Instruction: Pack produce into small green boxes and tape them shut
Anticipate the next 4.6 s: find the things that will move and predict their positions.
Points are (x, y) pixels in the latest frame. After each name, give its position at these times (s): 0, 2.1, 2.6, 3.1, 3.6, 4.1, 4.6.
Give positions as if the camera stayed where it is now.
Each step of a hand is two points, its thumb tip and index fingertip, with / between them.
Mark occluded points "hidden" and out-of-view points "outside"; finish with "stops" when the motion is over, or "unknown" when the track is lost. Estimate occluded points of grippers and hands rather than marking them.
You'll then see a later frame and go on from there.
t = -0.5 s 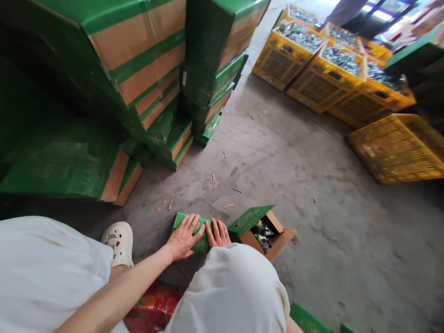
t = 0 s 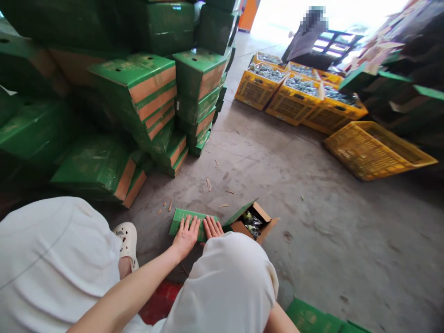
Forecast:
yellow tape dispenser: hidden (226, 234) (197, 219) (193, 220) stops
left hand: (192, 235)/(199, 221) (191, 235)/(202, 223) (191, 239)/(195, 226) (177, 225)/(182, 221) (180, 210)/(183, 218) (180, 211)/(179, 218) (170, 210)/(172, 215)
right hand: (205, 237)/(202, 220) (219, 225)/(217, 228) (195, 221)/(204, 222) (192, 219)/(200, 221) (191, 223)/(201, 222) (191, 223)/(201, 223) (193, 224)/(206, 226)

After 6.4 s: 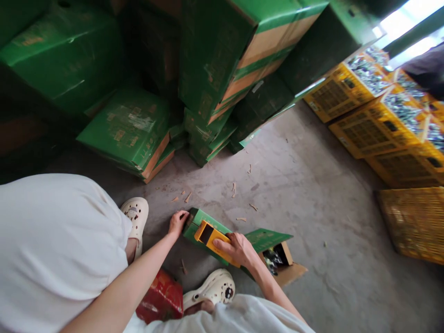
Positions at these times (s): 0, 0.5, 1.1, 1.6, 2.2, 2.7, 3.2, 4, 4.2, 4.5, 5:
small green cardboard box: (203, 232) (206, 233) (210, 237) (211, 238) (213, 237) (204, 233) (203, 233) (189, 231) (190, 231) (187, 232) (191, 235)
yellow tape dispenser: (216, 243) (217, 244) (219, 246) (232, 256) (230, 254) (220, 250) (231, 267) (223, 269) (240, 284) (246, 297) (238, 285)
left hand: (188, 214)/(189, 214) (194, 217)/(195, 212) (191, 249)/(209, 213) (191, 245)/(208, 215) (198, 249)/(217, 222) (187, 238)/(209, 218) (185, 239)/(209, 218) (189, 251)/(212, 230) (188, 250)/(212, 230) (185, 253)/(212, 233) (189, 256)/(213, 255)
right hand: (212, 240)/(228, 249) (213, 240)/(230, 249) (212, 245)/(229, 251) (223, 253)/(238, 262) (223, 252)/(235, 260) (214, 246)/(226, 255) (224, 261)/(236, 272) (217, 265)/(229, 274) (230, 278)/(242, 289) (238, 290)/(248, 301) (234, 281)/(241, 285)

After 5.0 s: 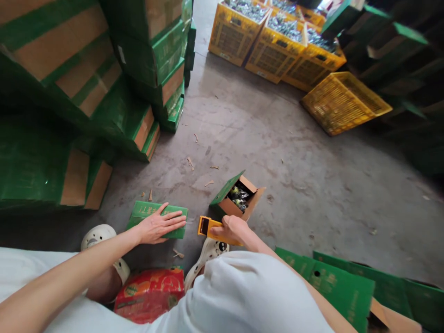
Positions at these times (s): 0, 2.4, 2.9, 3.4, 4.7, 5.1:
small green cardboard box: (157, 220) (158, 217) (158, 217) (158, 217) (157, 209) (173, 214)
yellow tape dispenser: (219, 230) (193, 227) (211, 230) (208, 229) (192, 220) (203, 226)
left hand: (169, 238)/(186, 223) (177, 213)/(176, 215) (140, 197)/(140, 201) (142, 196)/(141, 199) (162, 221)/(156, 191) (175, 226)/(169, 196)
right hand: (213, 230)/(222, 229) (192, 226)/(198, 231) (210, 233)/(223, 237) (205, 227)/(214, 231) (189, 220)/(200, 223) (200, 224)/(211, 228)

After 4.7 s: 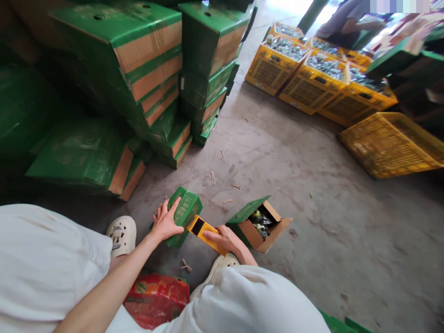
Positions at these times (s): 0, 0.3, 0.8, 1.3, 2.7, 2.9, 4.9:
small green cardboard box: (182, 216) (195, 224) (191, 225) (190, 224) (176, 200) (188, 207) (184, 210)
yellow tape dispenser: (208, 235) (218, 245) (222, 248) (227, 252) (182, 210) (195, 216) hidden
left hand: (180, 229)/(179, 198) (190, 237)/(190, 205) (184, 233)/(186, 202) (181, 228)/(183, 201) (167, 221)/(162, 193) (175, 229)/(173, 199) (178, 221)/(175, 195)
right hand: (206, 234)/(216, 241) (216, 242)/(226, 249) unknown

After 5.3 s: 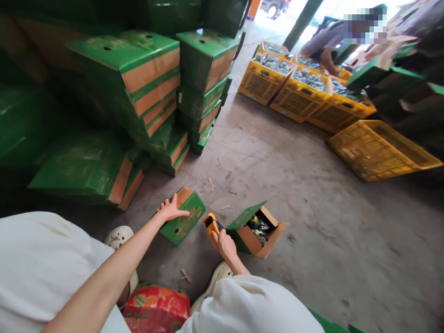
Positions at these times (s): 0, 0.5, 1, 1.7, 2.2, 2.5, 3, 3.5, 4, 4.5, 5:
small green cardboard box: (182, 216) (193, 217) (146, 193) (38, 136) stops
yellow tape dispenser: (216, 231) (216, 245) (216, 245) (216, 245) (216, 245) (216, 245) (231, 246) (262, 267) (249, 252) stops
small green cardboard box: (258, 230) (258, 230) (258, 230) (258, 230) (258, 230) (255, 232) (217, 210) (194, 224) (192, 226) (193, 225) (195, 226)
left hand: (189, 214)/(174, 195) (193, 206)/(191, 196) unknown
right hand: (214, 233)/(219, 237) (205, 216)/(208, 208) (146, 165)/(142, 190) (209, 204)/(209, 206) (282, 274)/(275, 274) (248, 267)/(246, 275) (227, 255)/(226, 254) (235, 239)/(232, 238) (212, 225)/(208, 222) unknown

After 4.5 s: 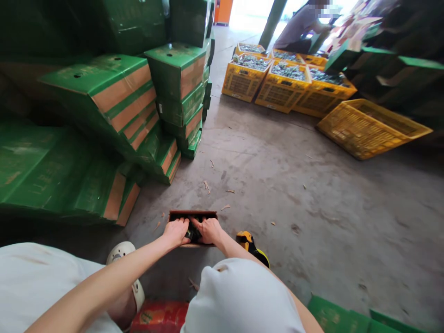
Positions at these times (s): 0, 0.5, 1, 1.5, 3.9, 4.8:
left hand: (188, 240)/(188, 224) (186, 241)/(188, 230) (186, 238)/(185, 236) (185, 239)/(185, 237) (181, 223)/(178, 210) unknown

